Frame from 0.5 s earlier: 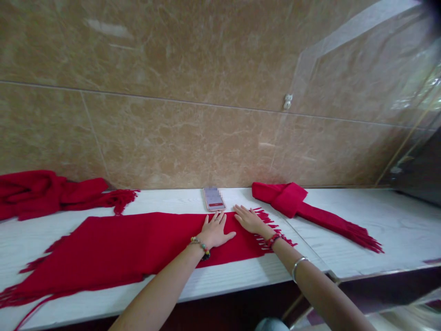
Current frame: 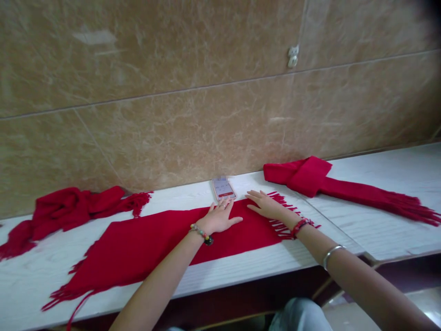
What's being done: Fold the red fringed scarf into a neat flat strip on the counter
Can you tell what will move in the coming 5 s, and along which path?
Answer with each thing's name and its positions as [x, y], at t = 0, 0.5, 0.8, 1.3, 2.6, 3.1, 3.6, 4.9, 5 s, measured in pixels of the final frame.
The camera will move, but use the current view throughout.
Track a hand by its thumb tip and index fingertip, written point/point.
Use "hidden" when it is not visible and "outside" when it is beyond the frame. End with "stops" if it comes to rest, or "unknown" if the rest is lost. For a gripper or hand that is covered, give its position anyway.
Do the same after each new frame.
red fringed scarf: [165, 237] [179, 243] [176, 243] [178, 246] [177, 249] [177, 252] [177, 252] [177, 252] [181, 253]
left hand: [241, 218]/[233, 201] [197, 214]/[199, 206] [190, 213]/[191, 211] [195, 216]/[199, 207] unknown
right hand: [248, 205]/[244, 197] [249, 204]/[244, 198] [249, 202]/[245, 202] [238, 215]/[230, 205] [252, 231]/[245, 216] [266, 229]/[255, 212] [260, 215]/[254, 200] [256, 220]/[251, 209] [267, 218]/[261, 213]

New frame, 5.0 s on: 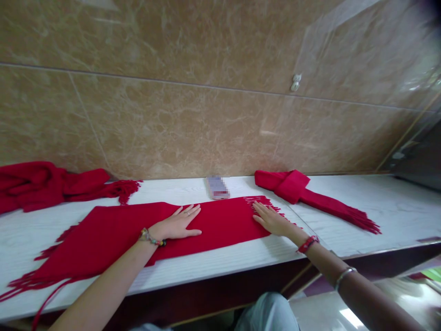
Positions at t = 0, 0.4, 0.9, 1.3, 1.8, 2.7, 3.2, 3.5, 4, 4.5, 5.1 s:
red fringed scarf: [171, 246] [168, 245] [174, 244] [172, 241] [167, 231] [161, 230] [170, 243] [172, 243] [174, 242] [158, 238] [160, 234]
right hand: [256, 219]/[251, 214] [204, 226]/[202, 210] [259, 208]/[255, 202] [237, 201]/[235, 198] [240, 200]/[236, 200] [244, 198]/[241, 198] [264, 220]/[259, 223] [266, 234]/[261, 238] [263, 236]/[257, 234] [235, 231]/[227, 217] [277, 218]/[270, 208]

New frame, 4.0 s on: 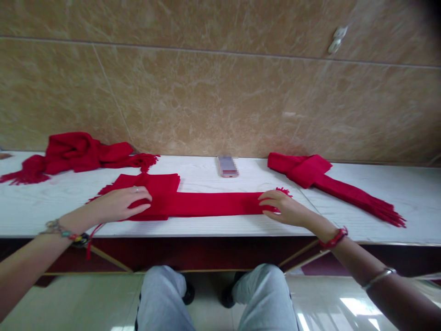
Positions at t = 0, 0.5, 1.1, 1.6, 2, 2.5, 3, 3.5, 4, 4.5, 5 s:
red fringed scarf: [183, 204] [170, 200] [172, 198] [180, 202] [182, 202] [181, 202] stops
left hand: [149, 206]/[150, 205] [213, 210]/[215, 196] [209, 209]/[213, 195] [249, 213]/[253, 200] [247, 212]/[253, 200] [247, 210]/[251, 198] unknown
right hand: [263, 210]/[258, 208] [238, 204]/[233, 192] [283, 198]/[277, 189] [285, 208]/[279, 211] [297, 207]/[287, 208] [313, 200]/[305, 203] [303, 204]/[299, 208] [280, 202]/[275, 204] [273, 193]/[268, 194] [298, 195]/[293, 197] [307, 204]/[302, 208]

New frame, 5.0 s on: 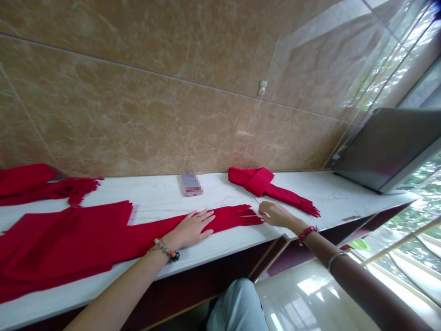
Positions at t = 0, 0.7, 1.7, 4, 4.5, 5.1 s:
red fringed scarf: [131, 241] [132, 241] [168, 235] [132, 242] [152, 237] [151, 238]
left hand: [213, 232]/[217, 218] [212, 232]/[216, 218] [62, 234]/[64, 228] outside [79, 235]/[101, 223] [46, 280]/[67, 265]
right hand: [263, 214]/[261, 218] [257, 215]/[251, 220] [228, 219]/[222, 207] [230, 226]/[220, 212] [209, 230]/[201, 219] [219, 231]/[207, 227]

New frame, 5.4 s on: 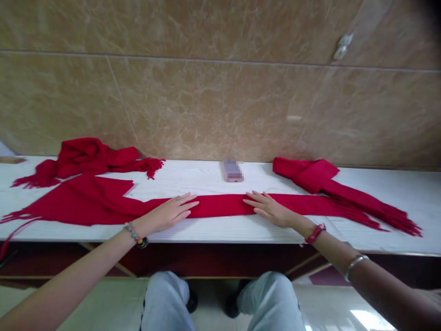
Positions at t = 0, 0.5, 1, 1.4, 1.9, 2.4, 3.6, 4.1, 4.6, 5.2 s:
left hand: [189, 214]/[199, 206] [198, 215]/[206, 207] [188, 199]/[200, 200] [181, 210]/[202, 209] [207, 208]/[210, 208] [224, 223]/[237, 217] [211, 221]/[222, 215] [205, 208]/[212, 208] [196, 214]/[222, 208] [213, 207]/[224, 207]
right hand: [255, 212]/[244, 203] [254, 216]/[245, 205] [265, 208]/[252, 204] [270, 211]/[253, 207] [270, 215]/[256, 212] [263, 212]/[254, 210] [268, 211]/[262, 197] [262, 205]/[256, 194] [238, 208]/[228, 206] [235, 210]/[226, 203]

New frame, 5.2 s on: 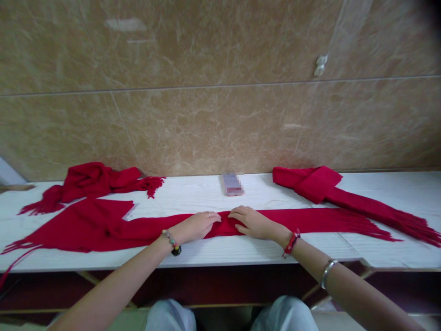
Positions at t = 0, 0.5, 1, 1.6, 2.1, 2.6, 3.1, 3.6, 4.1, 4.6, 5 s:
red fringed scarf: [200, 225] [201, 224] [208, 226] [211, 229] [211, 228] [194, 224] [187, 224] [199, 221] [187, 222] [202, 228] [199, 229]
left hand: [212, 225]/[224, 224] [214, 227]/[223, 222] [221, 215]/[222, 215] [221, 214]/[226, 210] [231, 232]/[234, 220] [232, 235]/[233, 219] [241, 230]/[248, 225] [227, 234]/[240, 225] [226, 235]/[239, 227] [202, 222]/[210, 213] [156, 239]/[166, 220]
right hand: [236, 227]/[226, 219] [242, 214]/[235, 210] [241, 212]/[238, 213] [241, 212]/[236, 211] [243, 218]/[236, 208] [244, 227]/[239, 211] [251, 228]/[245, 212] [313, 220]/[306, 209] [296, 222]/[288, 212] [233, 232]/[226, 217] [242, 232]/[233, 218]

